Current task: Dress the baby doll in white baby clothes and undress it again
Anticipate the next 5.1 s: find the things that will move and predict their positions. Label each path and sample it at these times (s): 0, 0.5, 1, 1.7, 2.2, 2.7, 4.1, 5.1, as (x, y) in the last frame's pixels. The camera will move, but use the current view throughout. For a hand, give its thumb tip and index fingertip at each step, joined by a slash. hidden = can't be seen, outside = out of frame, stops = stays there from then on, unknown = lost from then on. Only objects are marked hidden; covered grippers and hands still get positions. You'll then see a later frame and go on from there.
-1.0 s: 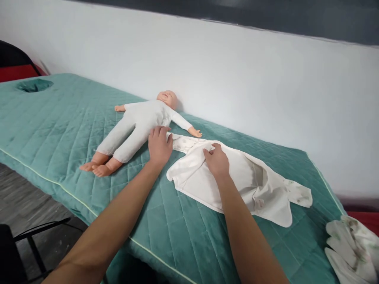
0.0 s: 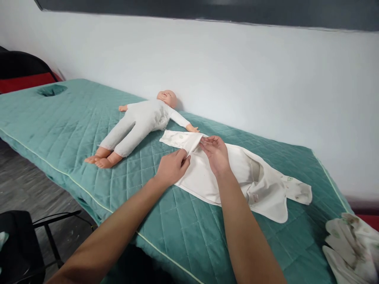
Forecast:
left hand: (188, 156)/(183, 161) (190, 159)/(185, 164) (190, 158)/(185, 162) (187, 155)/(182, 159) (185, 155)/(181, 159) (186, 155)/(181, 159) (183, 152)/(179, 158) (182, 151)/(178, 157)
right hand: (204, 142)/(209, 139) (194, 152)/(200, 141) (194, 149)/(201, 140) (240, 209)/(239, 195) (240, 202)/(244, 210) (195, 172)/(197, 159) (193, 187)/(199, 192) (206, 172)/(217, 161)

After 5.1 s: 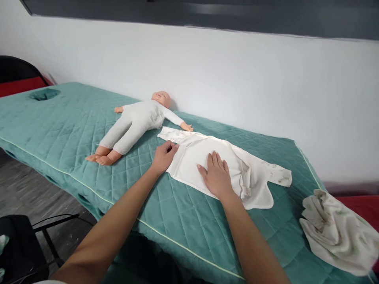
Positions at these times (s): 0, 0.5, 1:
right hand: (200, 164)/(210, 154) (220, 159)/(232, 154) (192, 146)/(194, 138)

